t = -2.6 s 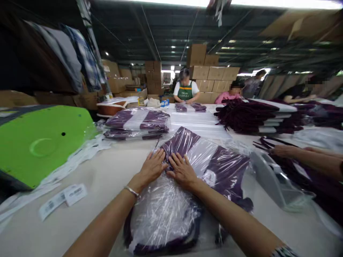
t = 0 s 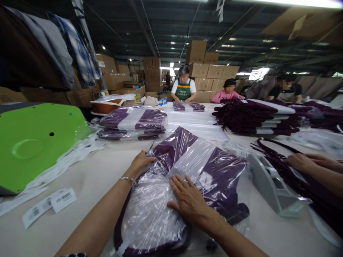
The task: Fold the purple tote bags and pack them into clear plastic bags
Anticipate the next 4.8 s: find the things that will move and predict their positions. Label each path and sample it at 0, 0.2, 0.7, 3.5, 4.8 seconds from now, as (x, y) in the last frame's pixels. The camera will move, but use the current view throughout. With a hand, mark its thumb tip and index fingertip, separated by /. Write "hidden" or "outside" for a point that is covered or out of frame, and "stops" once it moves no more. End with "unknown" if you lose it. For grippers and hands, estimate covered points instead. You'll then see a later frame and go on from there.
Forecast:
left hand: (156, 158)/(149, 154) (156, 156)/(149, 154) (147, 176)/(140, 177) unknown
right hand: (167, 205)/(169, 181) (168, 202)/(169, 181) (262, 206)/(242, 182) (183, 158)/(180, 149) (226, 208)/(225, 206)

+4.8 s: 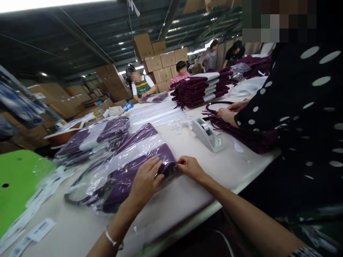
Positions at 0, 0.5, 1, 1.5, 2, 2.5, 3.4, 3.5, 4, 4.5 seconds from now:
purple tote bag in clear plastic bag: (129, 170) (130, 170) (123, 172) (121, 174) (123, 174) (122, 172) (124, 172) (124, 172) (124, 173) (120, 175)
piece of clear tape: hidden hidden hidden hidden hidden hidden (221, 136) (221, 138) (186, 161) (167, 175)
left hand: (158, 173)/(159, 162) (169, 176)/(169, 163) (162, 176)/(167, 164) (164, 188)/(174, 188) (165, 174)/(165, 174) (165, 175)/(161, 173) (165, 175)/(160, 173) (165, 174)/(160, 173) (164, 173)/(163, 173) (162, 173)/(166, 173)
right hand: (176, 166)/(177, 166) (173, 169)/(176, 166) (167, 165)/(171, 166) (165, 170)/(171, 166) (167, 176)/(172, 170) (186, 151)/(189, 152) (220, 138)/(224, 135) (221, 141)/(224, 139) (187, 163)/(192, 159) (166, 173)/(176, 169)

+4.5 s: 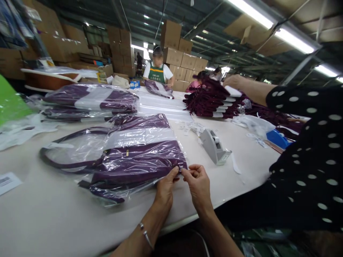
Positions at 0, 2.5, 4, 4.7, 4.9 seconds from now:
purple tote bag in clear plastic bag: (131, 153) (128, 192) (142, 155) (138, 156) (135, 156)
right hand: (182, 168)/(190, 168) (183, 201)/(182, 200) (167, 196)/(167, 179) (161, 189)/(171, 169) (161, 191)/(162, 179)

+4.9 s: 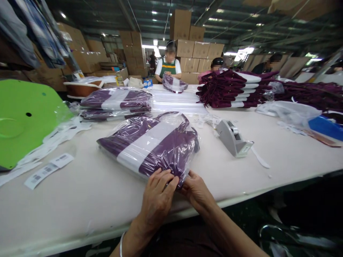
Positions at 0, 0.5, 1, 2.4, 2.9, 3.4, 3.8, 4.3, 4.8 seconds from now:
piece of clear tape: hidden hidden hidden hidden hidden (248, 150) (205, 170) (173, 182) (175, 186)
left hand: (171, 185)/(179, 179) (172, 191)/(179, 180) (163, 189)/(167, 184) unknown
right hand: (176, 177)/(177, 168) (179, 176)/(178, 183) (176, 175)/(174, 183) (227, 144)/(224, 147) (244, 134)/(247, 131) (250, 153)/(254, 153) (210, 169)/(210, 163) (173, 179)/(183, 177) (176, 187)/(185, 180)

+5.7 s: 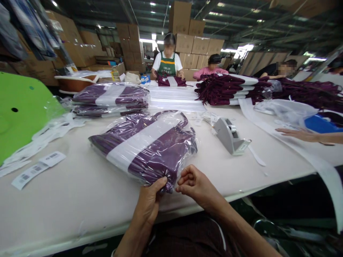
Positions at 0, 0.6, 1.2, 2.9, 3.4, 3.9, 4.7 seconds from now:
purple tote bag in clear plastic bag: (149, 146) (149, 145) (150, 149) (162, 164) (158, 162) (160, 160) (140, 159)
left hand: (168, 177)/(163, 171) (165, 176)/(163, 173) (175, 183)/(177, 175) (135, 197)/(138, 190) (133, 186)/(129, 179) (122, 177)/(127, 176) (94, 172)/(96, 169)
right hand: (178, 188)/(183, 177) (170, 180)/(176, 177) (174, 177)/(178, 168) unknown

